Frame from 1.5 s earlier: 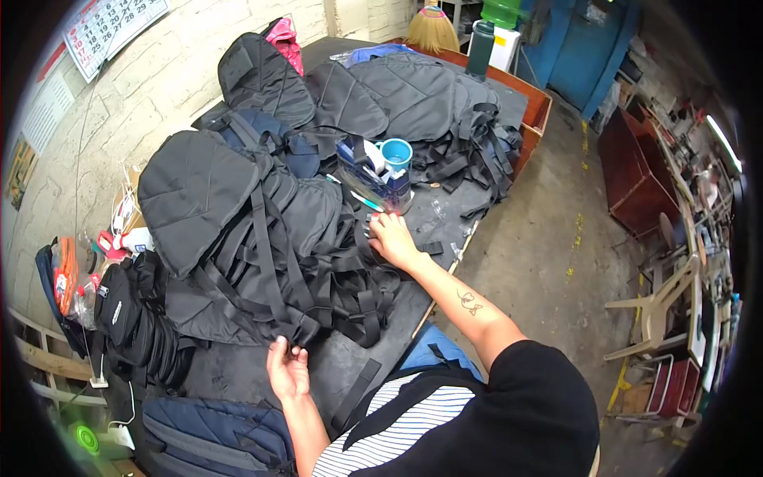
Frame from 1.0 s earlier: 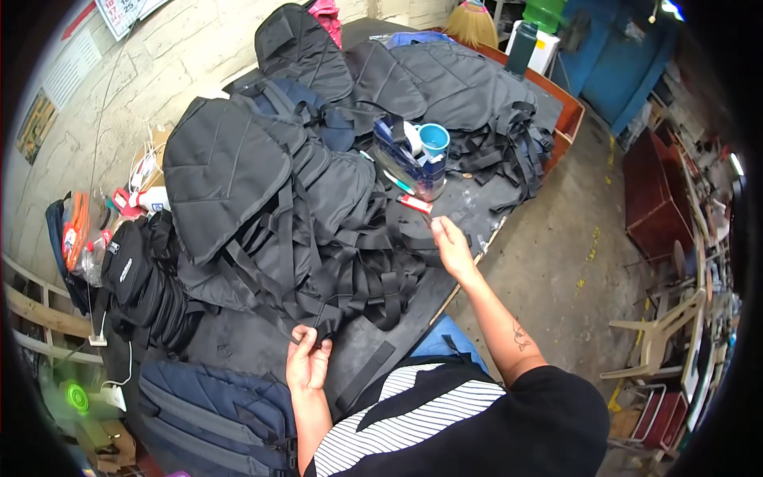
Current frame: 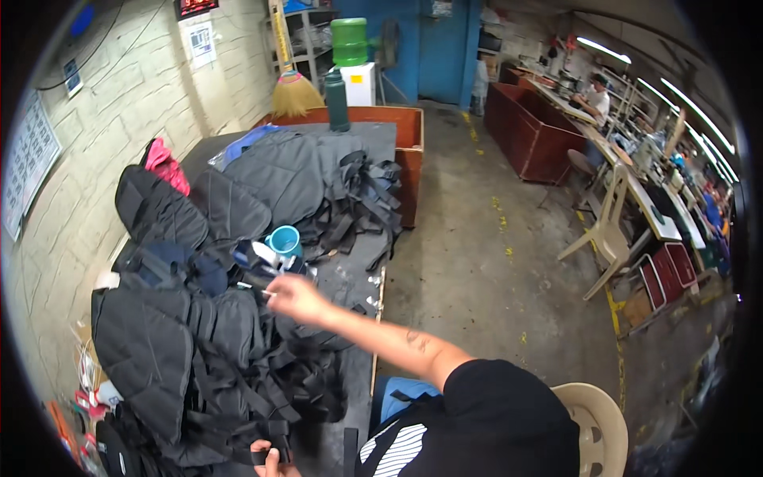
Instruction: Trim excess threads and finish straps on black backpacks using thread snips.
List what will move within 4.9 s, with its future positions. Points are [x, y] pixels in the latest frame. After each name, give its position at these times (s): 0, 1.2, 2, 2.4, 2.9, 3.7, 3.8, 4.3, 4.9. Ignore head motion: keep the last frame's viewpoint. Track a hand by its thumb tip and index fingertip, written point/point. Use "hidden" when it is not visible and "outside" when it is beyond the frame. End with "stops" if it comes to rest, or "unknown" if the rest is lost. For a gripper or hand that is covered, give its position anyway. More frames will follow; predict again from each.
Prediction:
green-handled thread snips: [261, 287] [270, 363] [303, 389] [298, 396] [304, 394] [304, 401] [305, 402] [284, 399] [279, 396]
bunch of black backpack straps: [274, 439] [272, 393] [269, 391] [266, 398] [266, 401] [269, 410] [267, 410] [265, 401] [266, 402]
left hand: [276, 451]/[269, 444] [274, 405]/[261, 391] [277, 398]/[259, 376] [279, 401]/[258, 381] [281, 406]/[257, 381] [286, 414]/[262, 387] [285, 413]/[263, 387] [278, 409]/[256, 387] [273, 406]/[263, 385]
right hand: [271, 305]/[270, 297] [262, 372]/[257, 369] [284, 383]/[286, 395] [296, 392]/[301, 405] [298, 388]/[306, 404] [295, 396]/[306, 412] [298, 397]/[310, 411] [284, 396]/[284, 405] [282, 392]/[285, 404]

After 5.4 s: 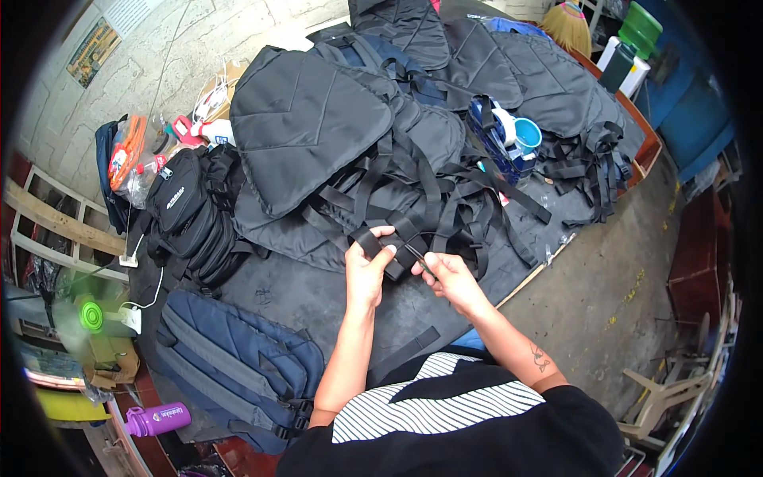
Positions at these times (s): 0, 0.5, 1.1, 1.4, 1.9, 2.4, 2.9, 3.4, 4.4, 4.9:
green-handled thread snips: [421, 260] [418, 256] [415, 246] [410, 247] [423, 255] [418, 253] [415, 239] [419, 240] [420, 246] [427, 261]
left hand: [395, 248]/[390, 231] [397, 250]/[400, 231] [400, 249]/[394, 224] [395, 248]/[398, 229] [389, 241]/[387, 231] [393, 242]/[394, 228] [397, 240]/[395, 222] [400, 244]/[409, 215] [400, 229]/[398, 216] [400, 226]/[400, 217]
right hand: [426, 256]/[417, 273] [425, 254]/[420, 273] [421, 249]/[410, 256] [418, 249]/[407, 257] [430, 247]/[419, 267] [422, 247]/[417, 266] [422, 243]/[413, 254] [425, 244]/[416, 255] [429, 242]/[416, 257] [433, 247]/[418, 267]

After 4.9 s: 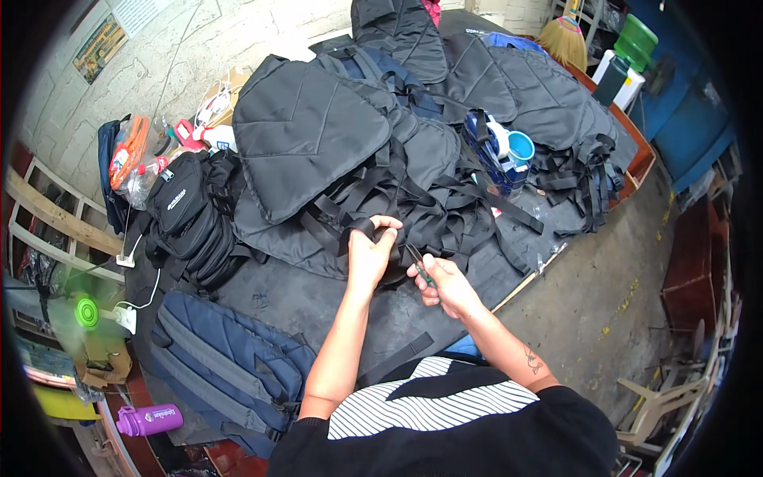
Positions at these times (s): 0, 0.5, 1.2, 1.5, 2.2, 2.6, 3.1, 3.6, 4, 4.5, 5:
green-handled thread snips: [421, 268] [420, 281] [423, 249] [425, 253] [425, 248] [423, 243] [475, 246] [530, 187] [533, 134] [460, 273] [449, 243]
bunch of black backpack straps: [389, 244] [392, 249] [402, 249] [406, 250] [402, 247] [404, 251] [349, 276] [370, 309] [373, 280] [412, 268] [414, 260]
left hand: [395, 234]/[395, 226] [393, 245]/[402, 230] [409, 245]/[406, 219] [411, 247]/[423, 226] [406, 242]/[406, 226] [405, 244]/[402, 229] [336, 253]/[351, 252] [359, 296]/[386, 295] [374, 271]/[380, 260] [415, 262]/[417, 258] [411, 246]/[410, 244]
right hand: [427, 255]/[412, 274] [424, 260]/[410, 280] [429, 250]/[420, 264] [428, 251]/[421, 268] [433, 247]/[424, 266] [431, 247]/[421, 259] [456, 264]/[477, 244] [507, 192]/[514, 186] [504, 127]/[514, 125] [432, 268]/[448, 260] [434, 240]/[443, 232]

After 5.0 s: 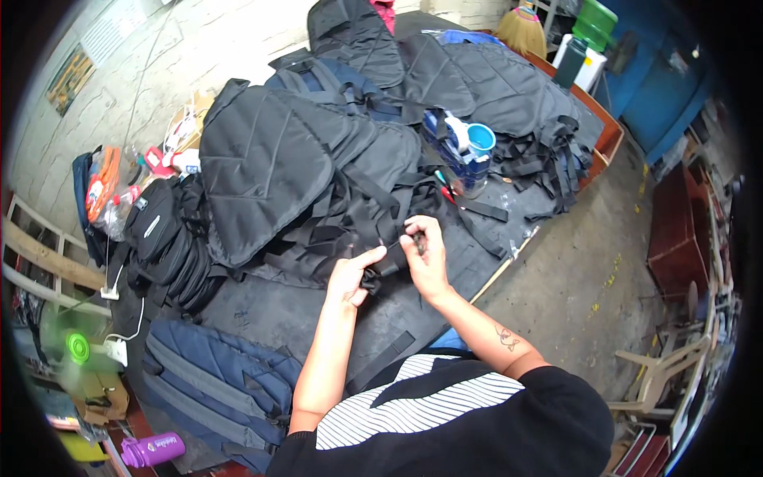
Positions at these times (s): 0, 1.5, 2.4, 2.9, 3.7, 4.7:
green-handled thread snips: [418, 241] [404, 237] [404, 203] [398, 238] [390, 233] [381, 240]
bunch of black backpack straps: [386, 261] [370, 242] [378, 235] [377, 233] [366, 242] [363, 241]
left hand: [381, 248]/[381, 246] [374, 220]/[374, 220] [386, 239]/[385, 224] [377, 224]/[377, 202] [371, 229]/[372, 209] [365, 220]/[365, 205]
right hand: [404, 239]/[411, 231] [407, 230]/[399, 246] [389, 216]/[387, 203] [404, 233]/[395, 247] [400, 237]/[399, 251] [393, 236]/[385, 248]

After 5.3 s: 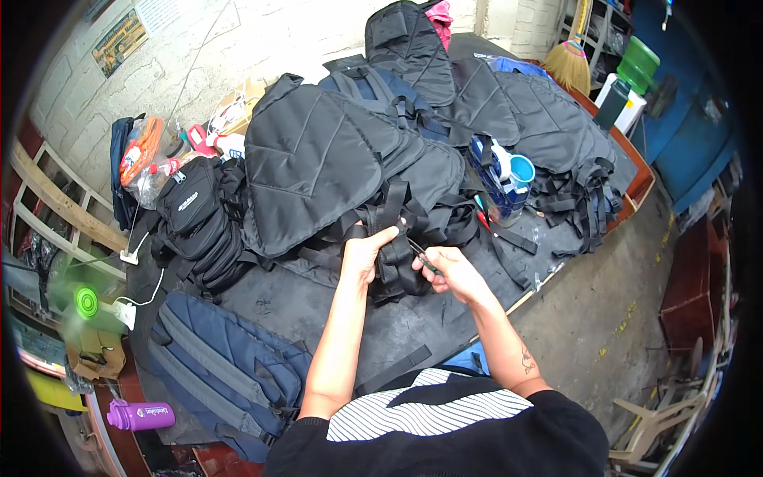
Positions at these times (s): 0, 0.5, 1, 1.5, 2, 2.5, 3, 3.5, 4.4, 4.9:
green-handled thread snips: [424, 259] [418, 254] [413, 243] [449, 231] [519, 113] [450, 239] [480, 220] [416, 247] [412, 244] [407, 232]
bunch of black backpack straps: [392, 253] [388, 252] [397, 254] [391, 254] [383, 247] [409, 252] [391, 249] stops
left hand: [397, 229]/[393, 216] [392, 230]/[388, 218] [392, 229]/[390, 223] [381, 227]/[385, 222] [378, 224]/[381, 216] [405, 230]/[410, 229] [388, 225]/[378, 209] [388, 224]/[373, 212] [387, 225]/[375, 215] [386, 225]/[379, 217]
right hand: [427, 249]/[419, 266] [424, 245]/[414, 265] [415, 244]/[409, 253] [425, 238]/[447, 217] [489, 121]/[491, 112] [421, 251]/[431, 238] [448, 225]/[460, 208] [425, 248]/[415, 258] [419, 245]/[423, 264] [415, 235]/[411, 254]

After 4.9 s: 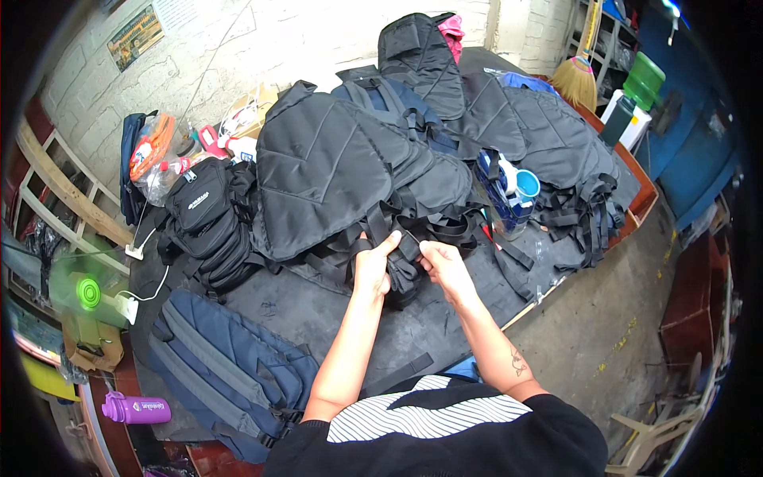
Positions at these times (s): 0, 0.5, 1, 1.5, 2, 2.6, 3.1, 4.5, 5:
green-handled thread snips: [415, 241] [423, 247] [420, 235] [424, 246] [420, 238] [489, 234] [510, 246] [462, 255] [438, 251]
bunch of black backpack straps: [402, 259] [401, 255] [402, 253] [401, 252] [403, 252] [373, 252] [368, 287] [402, 246] [413, 251]
left hand: [395, 233]/[388, 226] [400, 228]/[383, 216] [395, 230]/[398, 229] [401, 226]/[413, 231] [401, 227]/[410, 233] [367, 222]/[373, 227] [372, 278]/[379, 251] [416, 226]/[392, 213] [420, 227]/[403, 211]
right hand: [422, 244]/[418, 262] [431, 249]/[429, 265] [424, 240]/[415, 254] [429, 237]/[418, 246] [425, 237]/[413, 243] [479, 240]/[487, 234] [499, 248]/[500, 243] [462, 240]/[447, 240] [446, 250]/[435, 263]

